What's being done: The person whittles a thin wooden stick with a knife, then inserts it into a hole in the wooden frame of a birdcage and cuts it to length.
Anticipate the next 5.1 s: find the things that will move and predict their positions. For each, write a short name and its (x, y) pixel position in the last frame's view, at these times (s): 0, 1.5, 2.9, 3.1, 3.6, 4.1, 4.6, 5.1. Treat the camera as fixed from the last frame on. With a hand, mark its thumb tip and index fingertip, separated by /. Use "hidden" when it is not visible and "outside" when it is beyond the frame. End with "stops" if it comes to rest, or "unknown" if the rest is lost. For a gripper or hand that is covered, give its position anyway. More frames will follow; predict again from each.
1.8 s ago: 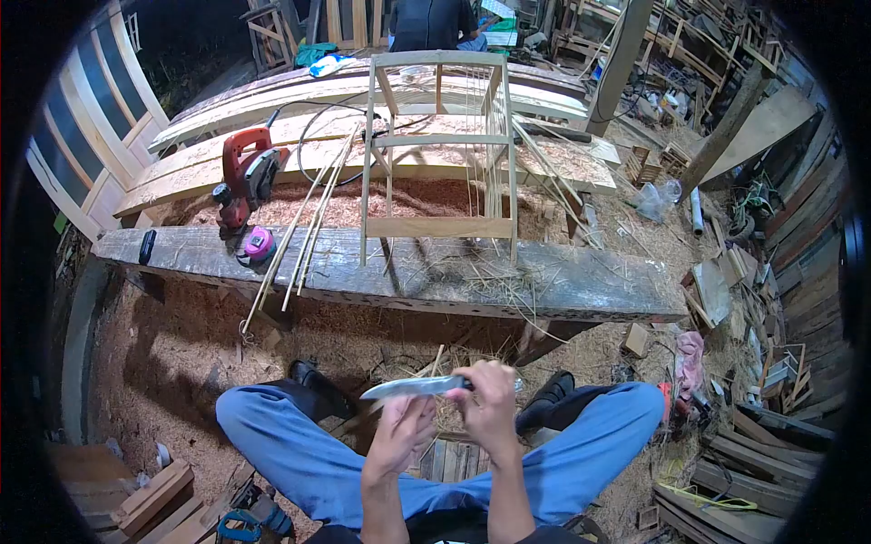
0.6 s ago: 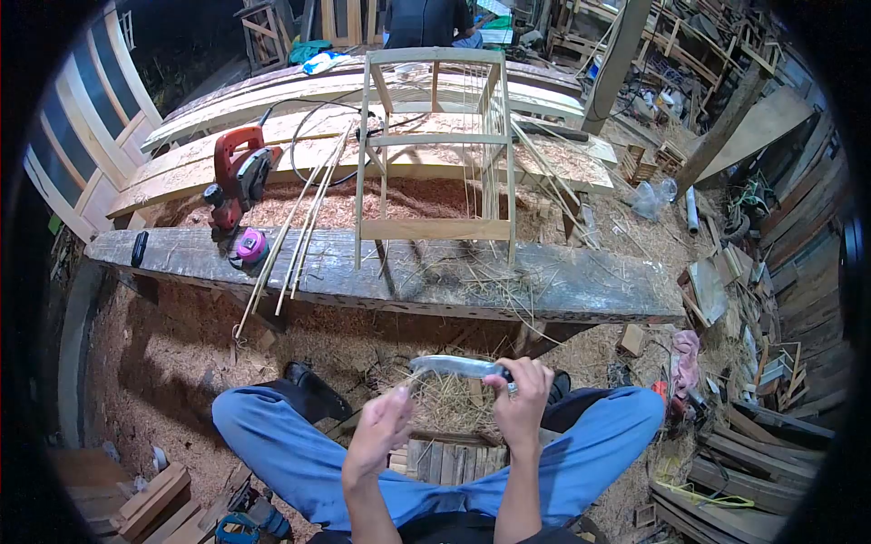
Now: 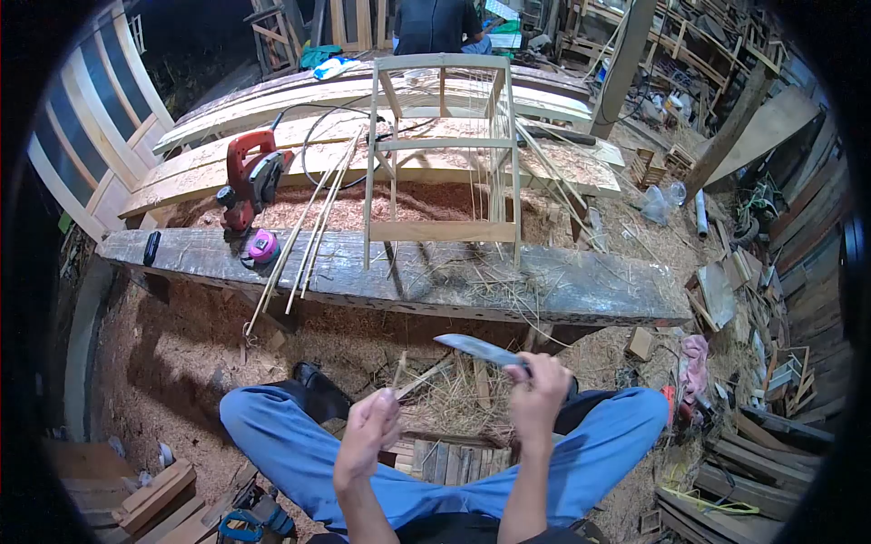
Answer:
knife with black handle: (495, 354) (423, 393) (531, 354) (450, 384) (468, 376) (527, 352) (446, 384) (426, 397)
thin wooden stick: (392, 390) (430, 384) (388, 385) (425, 381) (423, 389) (367, 384) (426, 386) (427, 394)
left hand: (388, 387)/(387, 415) (425, 394)/(436, 406) (385, 386)/(391, 403) (423, 387)/(428, 401) (425, 393)/(429, 408) (367, 385)/(373, 403) (427, 394)/(429, 405) (418, 401)/(422, 412)
right hand: (506, 363)/(517, 356) (432, 399)/(447, 379) (537, 362)/(547, 359) (459, 390)/(474, 373) (478, 381)/(494, 367) (534, 361)/(545, 355) (457, 391)/(473, 372) (436, 406)/(457, 382)

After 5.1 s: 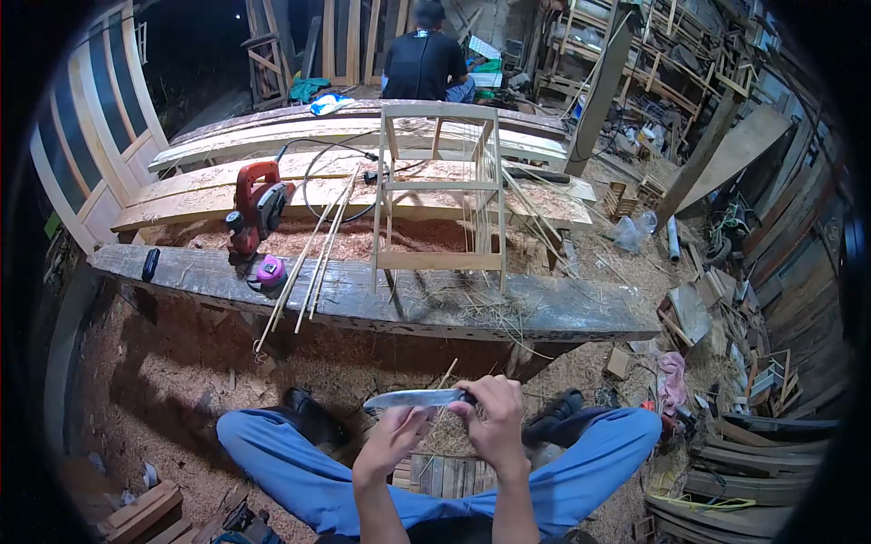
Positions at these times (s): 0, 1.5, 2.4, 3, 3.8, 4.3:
knife with black handle: (434, 397) (473, 376) (443, 376) (465, 361) (463, 377) (441, 378)
thin wooden stick: (433, 397) (441, 388) (442, 375) (472, 362) (469, 369) (450, 373)
left hand: (425, 403)/(429, 414) (440, 392)/(443, 405) (439, 384)/(444, 393) (467, 372)/(472, 379) (465, 379)/(472, 381) (450, 382)/(456, 379)
right hand: (443, 404)/(459, 384) (478, 382)/(494, 370) (455, 379)/(464, 367) (478, 369)/(486, 353) (476, 384)/(482, 366) (451, 383)/(466, 370)

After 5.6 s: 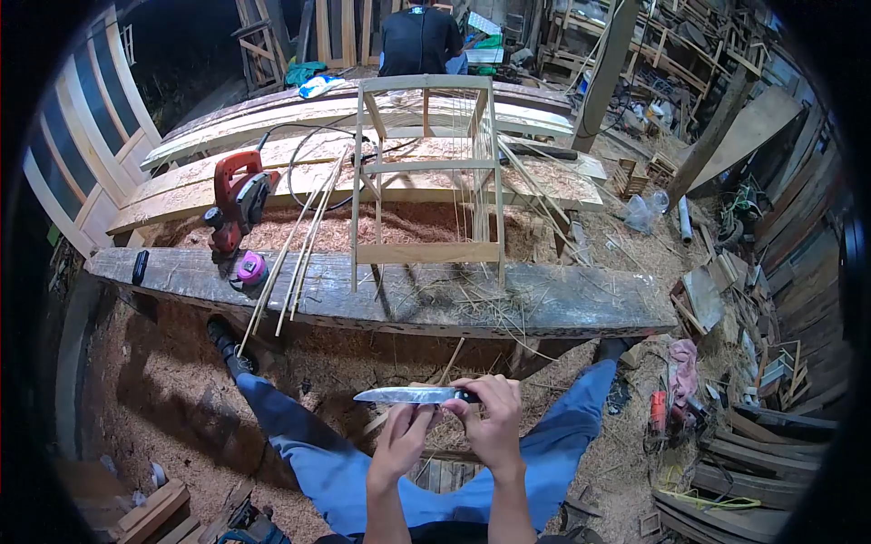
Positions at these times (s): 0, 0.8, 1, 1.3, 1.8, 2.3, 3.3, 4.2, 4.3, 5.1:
knife with black handle: (426, 394) (439, 389) (459, 384) (526, 361) (419, 400) (454, 391) (434, 400) (548, 360) (485, 376) (445, 390)
thin wooden stick: (438, 386) (444, 383) (445, 379) (402, 381) (441, 386) (438, 381) (440, 388) (329, 390) (356, 386) (445, 390)
left hand: (431, 399)/(437, 399) (435, 396)/(439, 403) (438, 396)/(442, 399) (398, 389)/(408, 384) (431, 402)/(438, 397) (430, 399)/(435, 402) (430, 404)/(438, 407) (327, 394)/(338, 400) (352, 389)/(362, 396) (433, 404)/(441, 411)
right hand: (440, 401)/(456, 385) (453, 394)/(469, 380) (470, 388)/(489, 376) (533, 368)/(546, 364) (438, 405)/(449, 388) (469, 393)/(484, 378) (446, 405)/(458, 385) (552, 364)/(557, 363) (494, 382)/(505, 371) (454, 397)/(469, 379)

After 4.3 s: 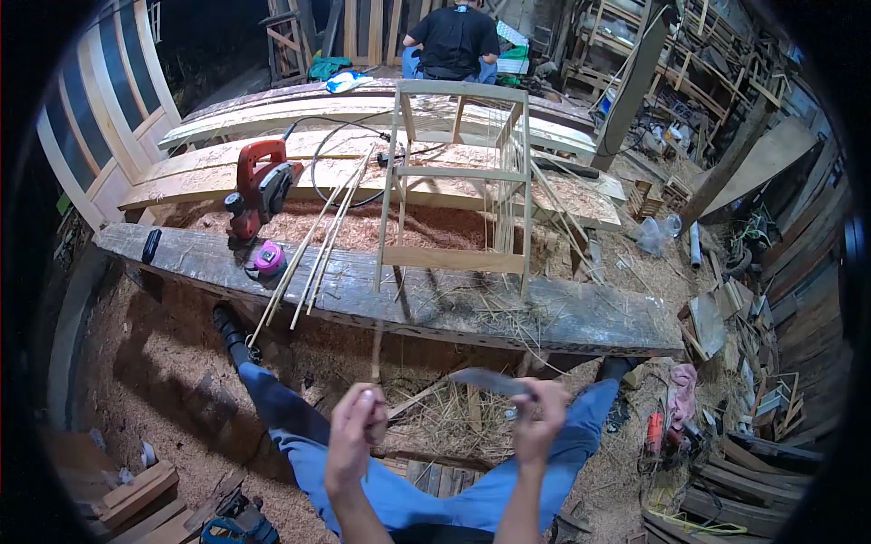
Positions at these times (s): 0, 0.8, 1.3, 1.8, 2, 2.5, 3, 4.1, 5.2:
knife with black handle: (502, 385) (463, 396) (466, 396) (470, 396) (587, 369) (448, 405) (452, 412) (442, 406) (499, 369)
thin wooden stick: (374, 386) (462, 396) (463, 396) (467, 397) (376, 397) (444, 396) (453, 403) (442, 405) (412, 405)
left hand: (369, 389)/(379, 396) (449, 409)/(456, 416) (450, 411)/(455, 418) (453, 410)/(459, 413) (369, 407)/(380, 416) (436, 399)/(443, 411) (449, 415)/(453, 419) (433, 413)/(435, 429) (411, 403)/(412, 423)
right hand: (512, 391)/(521, 382) (472, 403)/(487, 386) (476, 403)/(492, 387) (481, 401)/(499, 387) (591, 376)/(593, 377) (463, 411)/(477, 391) (464, 416)/(479, 399) (452, 415)/(468, 395) (508, 380)/(521, 379)

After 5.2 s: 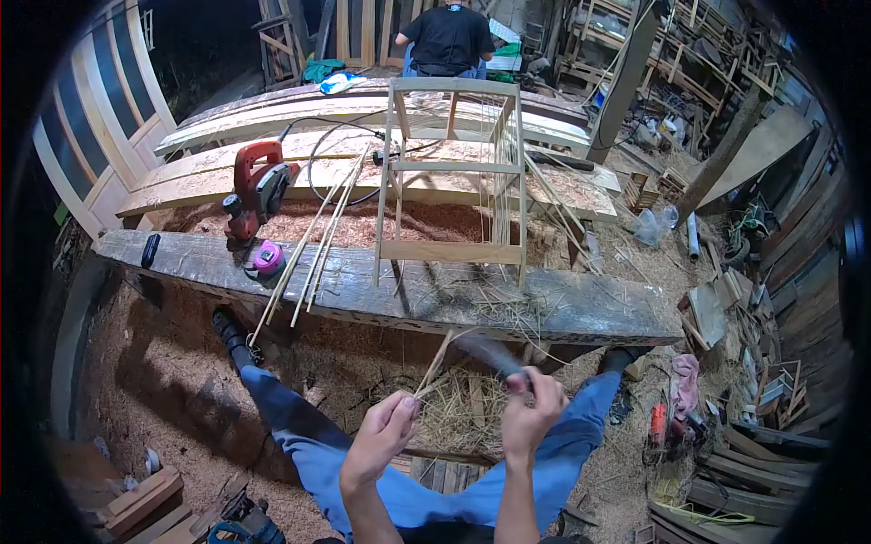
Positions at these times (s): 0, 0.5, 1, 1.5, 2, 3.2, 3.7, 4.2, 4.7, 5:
knife with black handle: (499, 360) (473, 383) (437, 401) (445, 397) (558, 358) (447, 413) (462, 415) (451, 408) (451, 403) (454, 402)
thin wooden stick: (414, 397) (408, 391) (443, 395) (443, 394) (400, 400) (449, 400) (462, 403) (455, 395) stops
left hand: (412, 395)/(414, 416) (405, 390)/(413, 405) (440, 400)/(441, 405) (440, 404)/(443, 405) (401, 400)/(405, 411) (448, 415)/(447, 418) (459, 416)/(461, 421) (456, 411)/(457, 408) stops
right hand: (509, 371)/(521, 370) (487, 382)/(497, 375) (444, 407)/(460, 388) (455, 402)/(471, 386) (563, 367)/(572, 367) (465, 420)/(478, 392) (481, 424)/(492, 396) (466, 414)/(479, 391) (461, 409)/(474, 390) (467, 407)/(479, 389)

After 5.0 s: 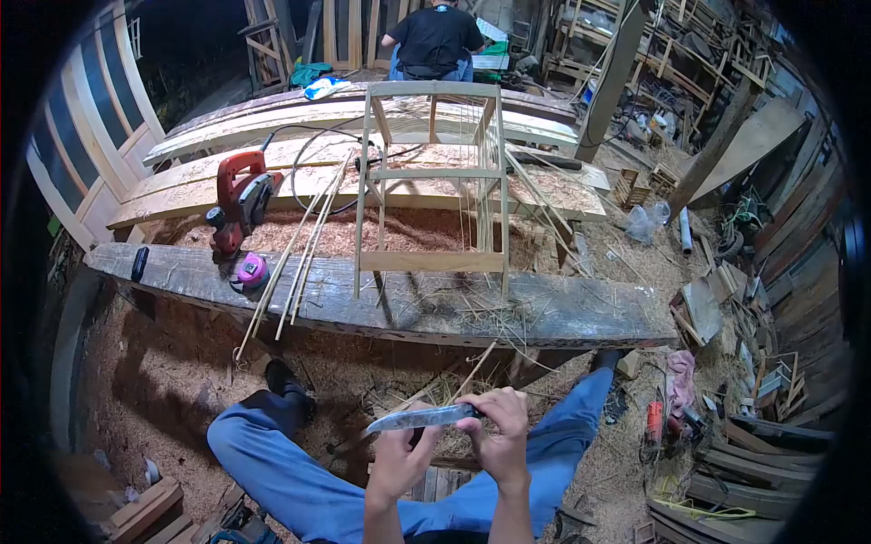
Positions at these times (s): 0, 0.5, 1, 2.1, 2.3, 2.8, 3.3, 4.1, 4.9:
knife with black handle: (435, 415) (439, 412) (441, 411) (512, 375) (506, 383) (535, 379) (501, 378) (505, 379) (446, 402)
thin wooden stick: (441, 407) (445, 406) (446, 405) (422, 406) (415, 406) (406, 343) (383, 361) (360, 376) (457, 358)
left hand: (437, 418)/(440, 419) (441, 416)/(442, 415) (440, 415)/(441, 413) (435, 410)/(433, 403) (430, 408)/(428, 401) (434, 394)/(430, 385) (448, 395)/(453, 388) (416, 392)/(433, 388) (442, 403)/(447, 399)
right hand: (449, 421)/(461, 401) (451, 418)/(466, 398) (453, 416)/(469, 397) (486, 389)/(507, 371) (486, 392)/(501, 390) (501, 383)/(502, 398) (469, 390)/(465, 402) (471, 391)/(471, 403) (453, 411)/(469, 398)

